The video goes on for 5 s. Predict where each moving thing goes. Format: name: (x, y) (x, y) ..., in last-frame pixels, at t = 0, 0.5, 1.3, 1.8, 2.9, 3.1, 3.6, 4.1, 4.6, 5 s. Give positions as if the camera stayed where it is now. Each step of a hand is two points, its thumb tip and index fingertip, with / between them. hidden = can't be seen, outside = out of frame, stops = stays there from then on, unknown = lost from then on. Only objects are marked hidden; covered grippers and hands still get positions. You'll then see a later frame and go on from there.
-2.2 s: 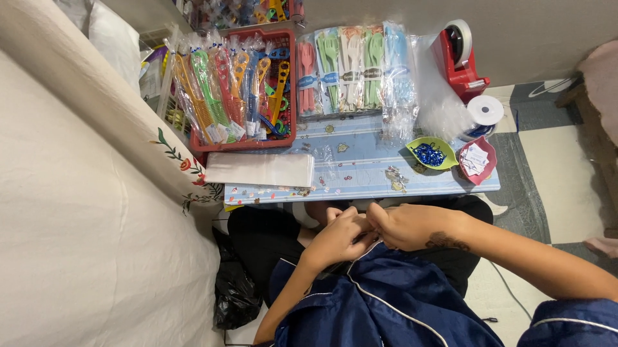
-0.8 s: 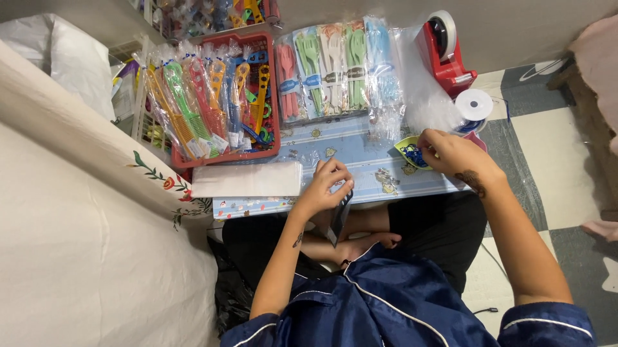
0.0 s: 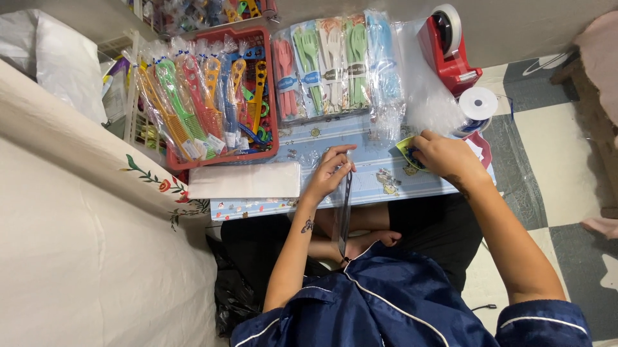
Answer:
right hand: (419, 154)/(418, 145) (423, 151)/(424, 142) (412, 152)/(414, 143) (416, 152)/(418, 145) (433, 148)/(423, 138) (433, 157)/(425, 145) (425, 159)/(424, 148) (427, 154)/(426, 144) (424, 160)/(424, 150) (422, 158)/(421, 146)

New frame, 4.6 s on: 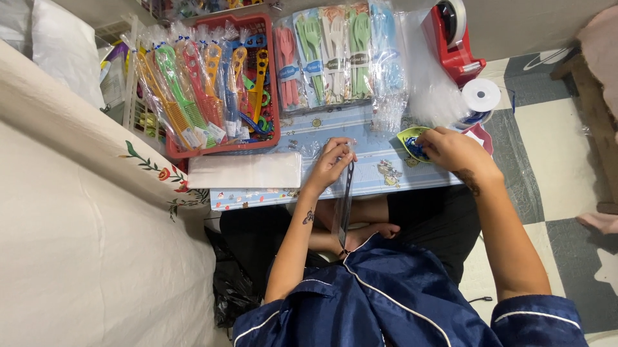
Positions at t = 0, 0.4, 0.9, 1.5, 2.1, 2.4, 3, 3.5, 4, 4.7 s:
blue twist tie: hidden hidden hidden hidden hidden hidden hidden hidden (391, 156) (358, 158)
right hand: (427, 154)/(428, 144) (426, 152)/(425, 140) (431, 144)/(430, 138) (435, 142)/(434, 136) (425, 146)/(424, 140) (431, 145)/(431, 137) (426, 156)/(426, 143) (431, 146)/(428, 135) (399, 155)/(395, 146) (366, 163)/(369, 160)

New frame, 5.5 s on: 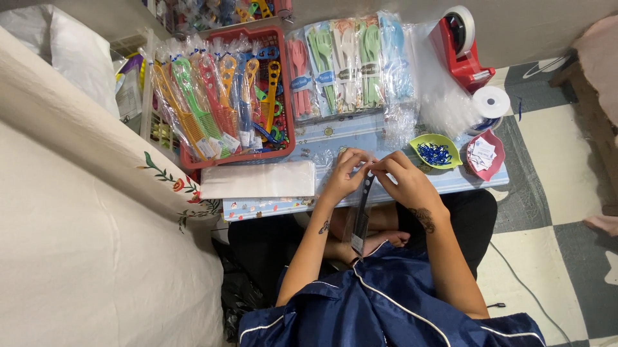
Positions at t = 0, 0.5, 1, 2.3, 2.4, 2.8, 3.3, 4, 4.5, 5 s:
black comb in clear plastic sleeve: (361, 212) (360, 211) (362, 213) (349, 211) (348, 210) (345, 211) (349, 213) (344, 209) (345, 207) (349, 206)
blue twist tie: (372, 167) (370, 162) (369, 164) (367, 163) (366, 164) (367, 167) (366, 167) (362, 165) (365, 163) (361, 158)
left hand: (374, 164)/(373, 163) (371, 162)/(372, 160) (370, 164)/(365, 161) (370, 169)/(363, 167) (371, 170)/(363, 168) (370, 172)/(362, 170) (371, 173)/(367, 170) (368, 169)/(364, 164) stops
right hand: (377, 170)/(377, 169) (372, 172)/(372, 170) (374, 173)/(374, 171) (374, 167)/(376, 164) (374, 170)/(376, 167) (374, 175)/(377, 169) (371, 170)/(381, 167) (371, 167)/(376, 162) (377, 164)/(378, 165) (375, 156)/(376, 159)

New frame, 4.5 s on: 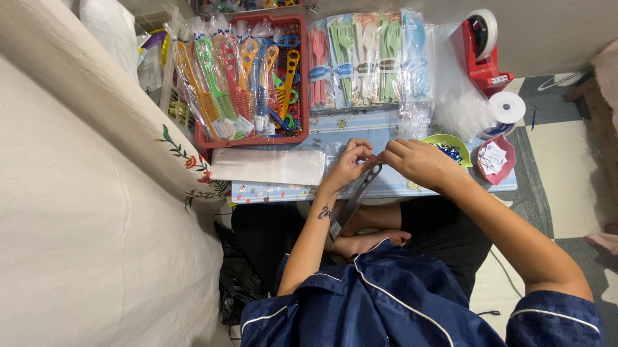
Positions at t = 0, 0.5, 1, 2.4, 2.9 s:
right hand: (389, 158)/(390, 159) (386, 151)/(388, 154) (384, 150)/(385, 148) (386, 148)/(372, 145) (391, 156)/(380, 150)

